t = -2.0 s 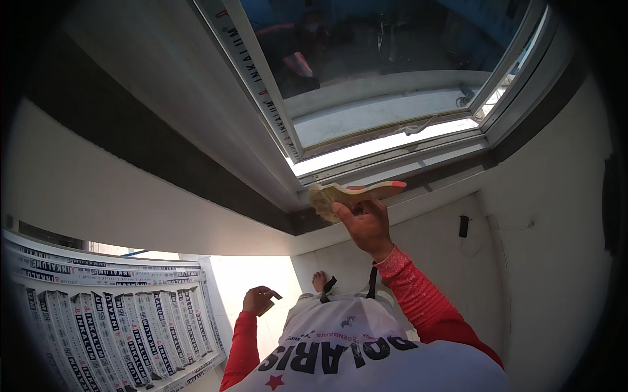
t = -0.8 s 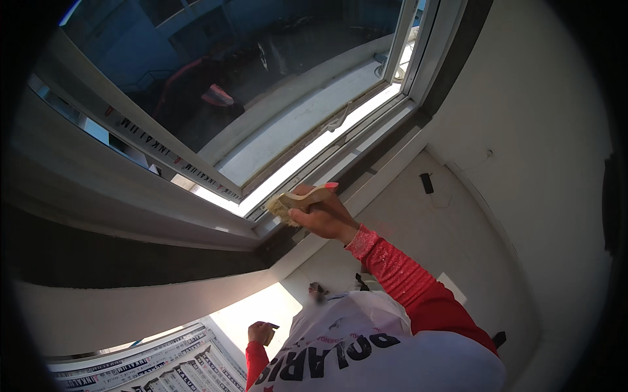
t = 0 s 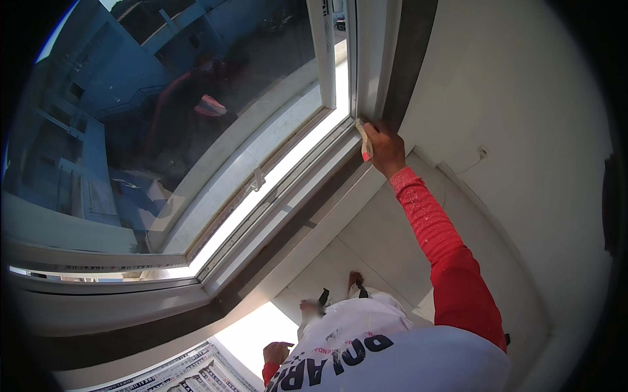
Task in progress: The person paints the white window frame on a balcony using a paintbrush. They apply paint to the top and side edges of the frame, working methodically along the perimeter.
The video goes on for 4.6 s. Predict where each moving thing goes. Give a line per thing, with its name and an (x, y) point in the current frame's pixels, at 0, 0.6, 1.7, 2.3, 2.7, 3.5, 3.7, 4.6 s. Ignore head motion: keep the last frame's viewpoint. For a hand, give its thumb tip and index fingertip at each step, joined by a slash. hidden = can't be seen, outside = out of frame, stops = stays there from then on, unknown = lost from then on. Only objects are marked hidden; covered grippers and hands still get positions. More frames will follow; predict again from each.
wooden paintbrush with red tip: (364, 140) (368, 133) (354, 145) (223, 293) (219, 285) (238, 225) (232, 227) (230, 230)
small thin metal blade: (289, 345) (292, 324) (315, 344) (317, 371) (304, 361) (277, 340) (285, 345) (258, 318)
small tan sandpaper piece: hidden (285, 331) (313, 354) (318, 383) (304, 374) (277, 354) (287, 359) (265, 335)
left hand: (284, 345)/(286, 346) (290, 320)/(291, 321) (309, 343)/(310, 344) (310, 374)/(313, 375) (293, 382)/(296, 383) (271, 342)/(276, 342) (280, 347)/(281, 346) (254, 322)/(255, 322)
right hand: (367, 139)/(367, 130) (368, 140)/(372, 133) (353, 153)/(355, 147) (227, 293)/(225, 285) (217, 290)/(221, 284) (249, 237)/(237, 217) (241, 244)/(231, 226) (262, 239)/(259, 214)

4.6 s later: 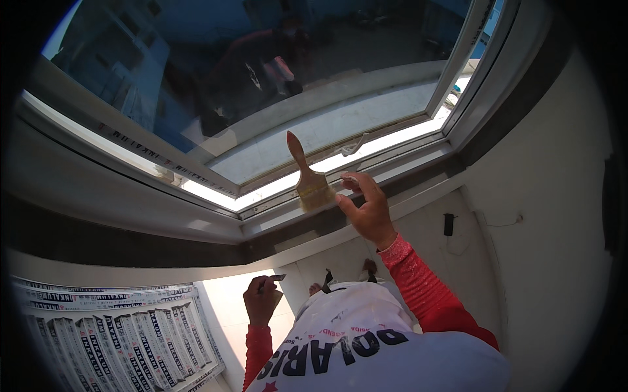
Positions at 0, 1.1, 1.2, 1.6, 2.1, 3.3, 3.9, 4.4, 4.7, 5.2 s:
small thin metal blade: (277, 278) (453, 164) (451, 160) (452, 156) (449, 153) stops
left hand: (271, 281)/(271, 281) (343, 211)/(344, 208) (347, 210)/(348, 208) (366, 219)/(367, 214) (368, 226)/(370, 221) (367, 225)/(369, 221) stops
right hand: (333, 202)/(339, 178) (452, 168)/(454, 163) (453, 165)/(455, 160) (453, 160)/(454, 156) stops

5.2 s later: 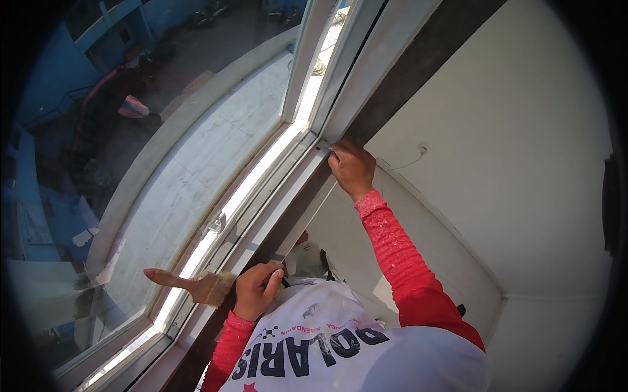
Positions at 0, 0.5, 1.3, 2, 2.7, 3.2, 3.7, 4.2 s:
small thin metal blade: (325, 148) (323, 145) (322, 146) (318, 154) (307, 157) (331, 162) (342, 178) (312, 271)
right hand: (333, 156)/(332, 148) (332, 156)/(331, 149) (330, 156)/(329, 150) (331, 152)/(326, 151) (319, 150)/(319, 152) (331, 157)/(334, 157) (345, 176)/(341, 175) (323, 275)/(315, 270)

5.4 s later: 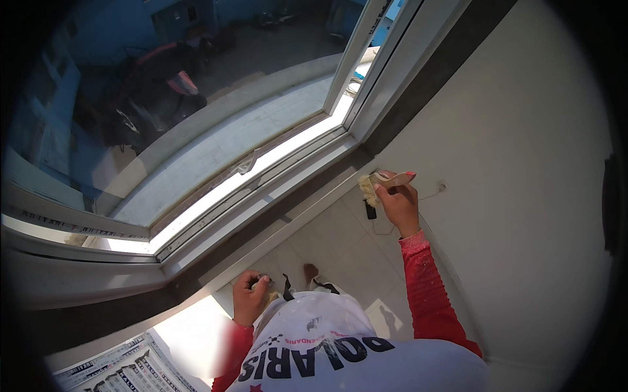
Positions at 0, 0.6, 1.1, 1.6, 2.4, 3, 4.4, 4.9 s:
wooden paintbrush with red tip: (385, 184) (357, 167) (319, 214) (278, 251) (355, 175) (245, 260) (179, 300) (176, 299)
small thin metal blade: (255, 280) (263, 295) (260, 287) (252, 305) hidden hidden hidden hidden
small tan sandpaper piece: (271, 297) hidden hidden hidden hidden hidden (255, 368) (257, 373)
left hand: (265, 278)/(262, 280) (270, 293)/(267, 296) (266, 285)/(262, 286) (257, 307)/(251, 307) (240, 352)/(238, 353) (223, 357)/(224, 358) (245, 362)/(246, 363) (245, 366)/(247, 367)
right hand: (376, 187)/(380, 173) (358, 165)/(358, 159) (321, 212)/(317, 201) (279, 250)/(272, 241) (356, 178)/(353, 166) (255, 249)/(248, 242) (190, 294)/(181, 287) (180, 293)/(186, 285)

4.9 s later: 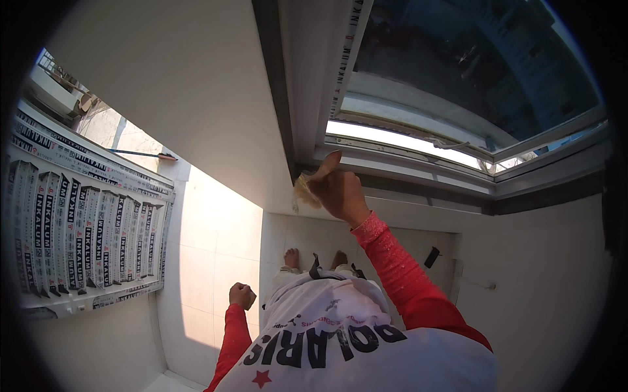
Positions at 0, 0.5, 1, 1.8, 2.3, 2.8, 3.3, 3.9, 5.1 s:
wooden paintbrush with red tip: (316, 179) (319, 171) (312, 175) (313, 190) (409, 199) (485, 208) (487, 218) (438, 197) (454, 204)
small tan sandpaper piece: (250, 300) (250, 306) (247, 292) (247, 299) (245, 274) (262, 264) (279, 254) hidden (447, 225)
left hand: (247, 287)/(247, 288) (249, 295)/(249, 297) (246, 280)/(245, 282) (246, 287)/(245, 288) (249, 262)/(248, 265) (277, 264)/(273, 267) (284, 240)/(281, 244) (316, 225)/(312, 226) (456, 208)/(455, 214)
right hand: (309, 179)/(316, 179) (308, 176)/(312, 179) (313, 184)/(313, 171) (313, 197)/(310, 183) (411, 206)/(411, 194) (486, 212)/(489, 212) (485, 220)/(487, 218) (438, 197)/(429, 203) (464, 223)/(461, 224)

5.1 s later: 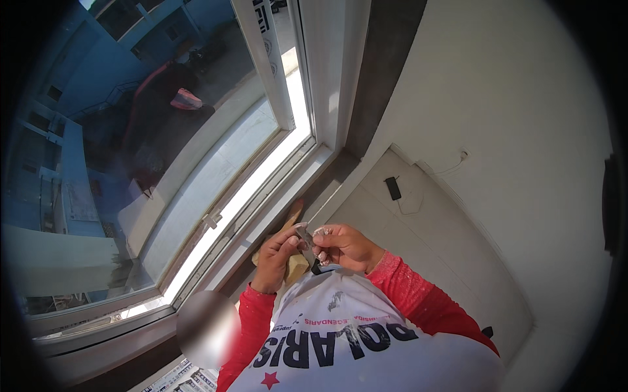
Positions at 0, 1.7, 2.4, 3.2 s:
small tan sandpaper piece: (296, 268) (444, 247) (434, 245) (433, 250)
left hand: (293, 237)/(303, 234) (332, 168)/(331, 170) (333, 164)/(330, 162) (337, 164)/(334, 162)
right hand: (316, 237)/(315, 240) (445, 244)/(446, 244) (434, 243)/(436, 243) (433, 248)/(435, 249)

